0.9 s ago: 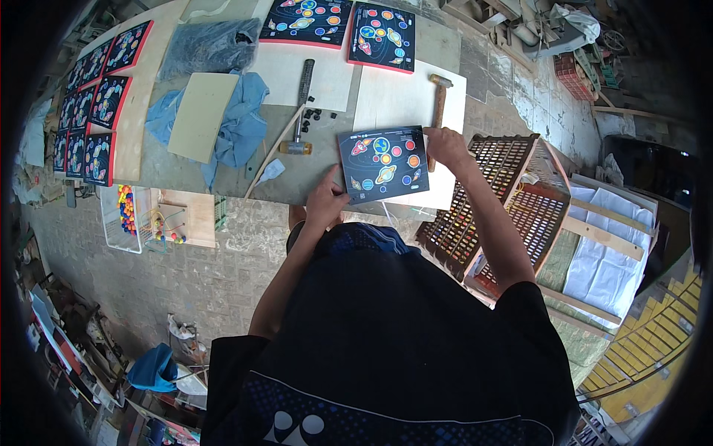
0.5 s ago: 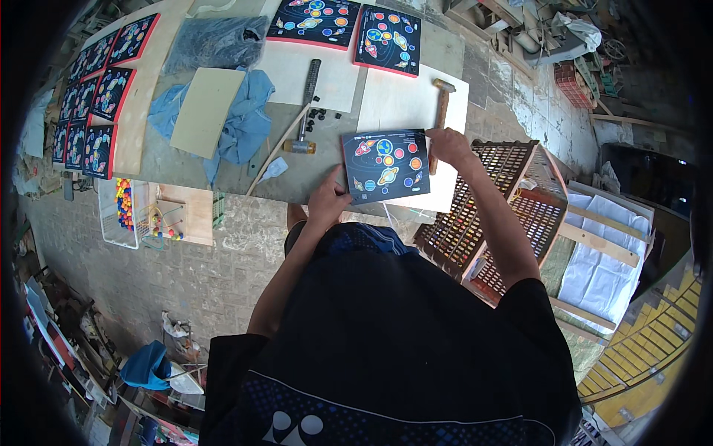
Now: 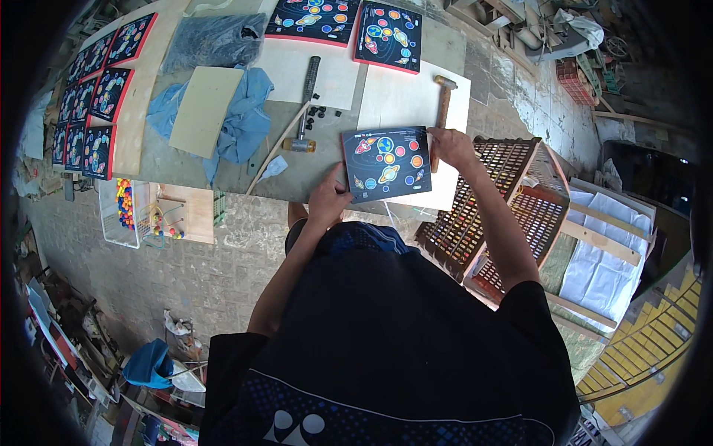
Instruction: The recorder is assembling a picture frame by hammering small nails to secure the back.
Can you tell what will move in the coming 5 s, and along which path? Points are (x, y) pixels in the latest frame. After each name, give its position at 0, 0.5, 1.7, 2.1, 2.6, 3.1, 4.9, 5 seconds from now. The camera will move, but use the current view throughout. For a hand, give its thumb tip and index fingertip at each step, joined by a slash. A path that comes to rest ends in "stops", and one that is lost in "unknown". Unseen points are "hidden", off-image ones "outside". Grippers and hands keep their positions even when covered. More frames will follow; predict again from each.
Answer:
solar system picture board with red edge: (387, 163) (386, 164) (400, 165) stops
small dark hand tool: hidden hidden (371, 152) (388, 152) (381, 163) (372, 156) (377, 145) (375, 148)
left hand: (350, 196)/(338, 164) (349, 197)/(338, 164) (364, 195)/(354, 165) (357, 176)/(356, 151) (354, 174)/(360, 145) (354, 180)/(352, 154) (366, 182)/(356, 158) (366, 180)/(356, 158)
right hand: (436, 139)/(430, 132) (436, 142)/(429, 133) (375, 151)/(372, 142) (389, 147)/(387, 143) (385, 164)/(381, 157) (376, 155)/(375, 147) (375, 153)/(377, 152) (380, 150)/(380, 142)

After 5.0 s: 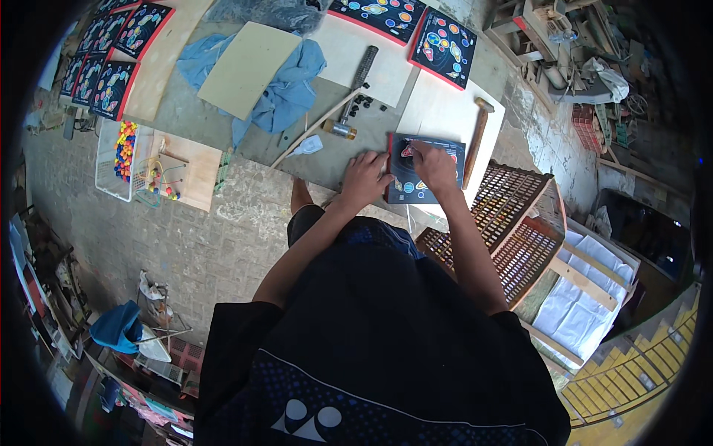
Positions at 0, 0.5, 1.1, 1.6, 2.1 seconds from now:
left hand: (392, 179)/(388, 155) (392, 177)/(388, 153) (392, 179)/(387, 154) (394, 171)/(390, 150) (347, 191)/(342, 184)
right hand: (414, 153)/(415, 145) (415, 149)/(411, 141) (411, 149)/(410, 145) (417, 144)/(418, 141) (421, 106)/(416, 98)

